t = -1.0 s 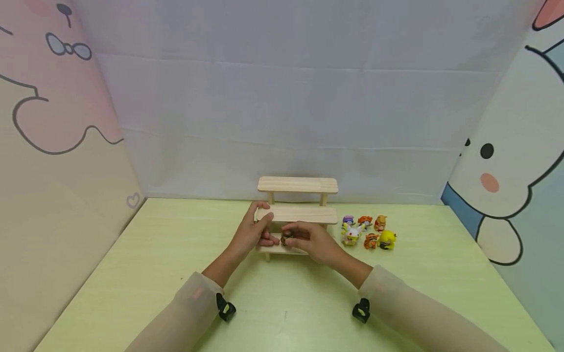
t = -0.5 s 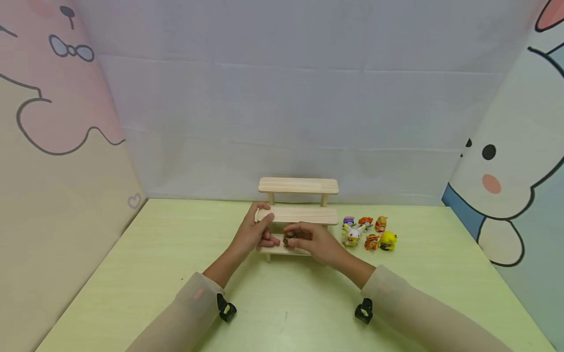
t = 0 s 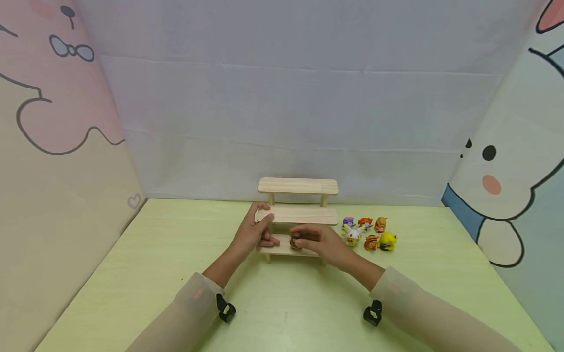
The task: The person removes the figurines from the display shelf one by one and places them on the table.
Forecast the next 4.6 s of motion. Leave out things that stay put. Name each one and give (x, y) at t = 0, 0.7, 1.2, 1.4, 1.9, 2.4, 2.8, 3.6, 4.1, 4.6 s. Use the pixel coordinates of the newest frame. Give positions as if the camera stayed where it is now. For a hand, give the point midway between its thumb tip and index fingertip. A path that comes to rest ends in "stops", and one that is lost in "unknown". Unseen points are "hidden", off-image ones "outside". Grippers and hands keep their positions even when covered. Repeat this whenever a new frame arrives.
small brown figurine: (295, 242) (316, 242) (328, 244) (334, 245) (341, 246) (350, 250) (353, 254) (351, 261) stops
right hand: (291, 236) (312, 238) (324, 240) (330, 241) (339, 242) (347, 247) (350, 252) (349, 258) stops

